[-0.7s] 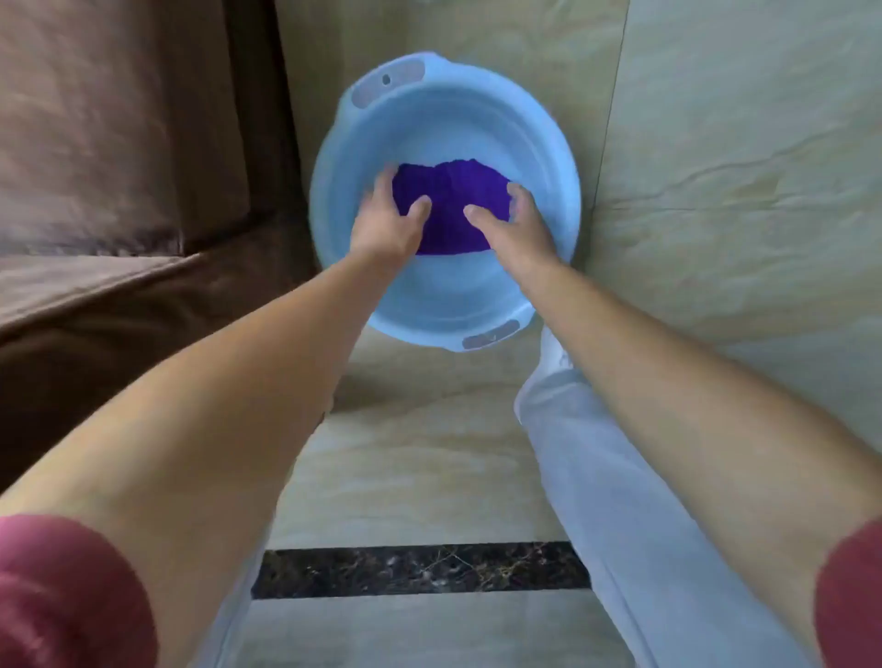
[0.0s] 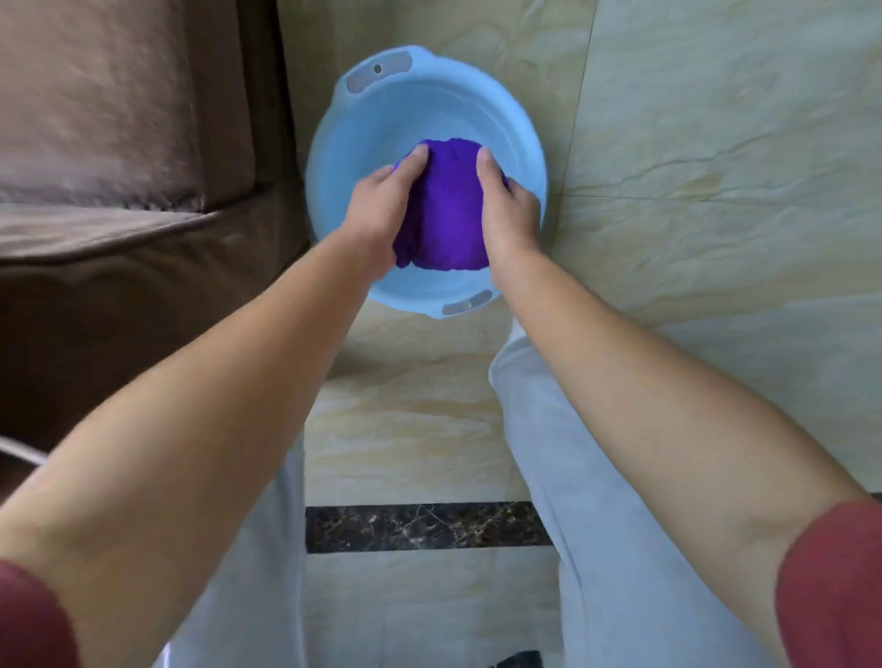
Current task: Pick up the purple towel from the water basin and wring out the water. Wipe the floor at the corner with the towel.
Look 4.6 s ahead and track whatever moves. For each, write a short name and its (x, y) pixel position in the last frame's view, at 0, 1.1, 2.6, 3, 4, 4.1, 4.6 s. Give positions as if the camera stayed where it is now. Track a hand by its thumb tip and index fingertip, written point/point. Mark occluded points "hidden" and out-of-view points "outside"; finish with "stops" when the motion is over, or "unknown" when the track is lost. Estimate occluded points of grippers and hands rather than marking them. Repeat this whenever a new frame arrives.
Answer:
purple towel: (448, 205) outside outside outside outside outside (62, 569)
left hand: (434, 151)/(439, 172) outside outside outside (125, 523)/(135, 552) (123, 523)/(135, 552) (133, 522)/(137, 550)
right hand: (481, 151)/(468, 193) outside outside outside (29, 559)/outside (29, 559)/outside (88, 562)/(70, 566)

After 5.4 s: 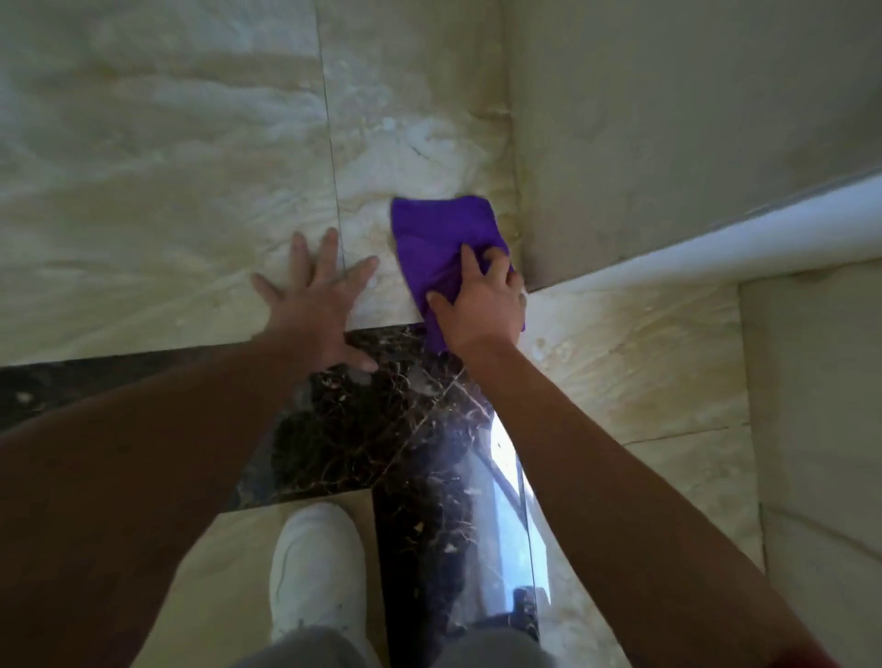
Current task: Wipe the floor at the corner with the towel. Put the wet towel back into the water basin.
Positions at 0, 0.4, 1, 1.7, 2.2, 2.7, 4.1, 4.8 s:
purple towel: (452, 262) (470, 249) (464, 185) outside outside outside hidden hidden
left hand: (375, 375)/(372, 258) (316, 274)/(299, 164) (356, 181)/(335, 68) (260, 69)/outside (262, 62)/outside (262, 62)/outside unknown
right hand: (430, 294)/(468, 248) (462, 274)/(484, 243) (431, 212)/(472, 176) outside outside outside unknown

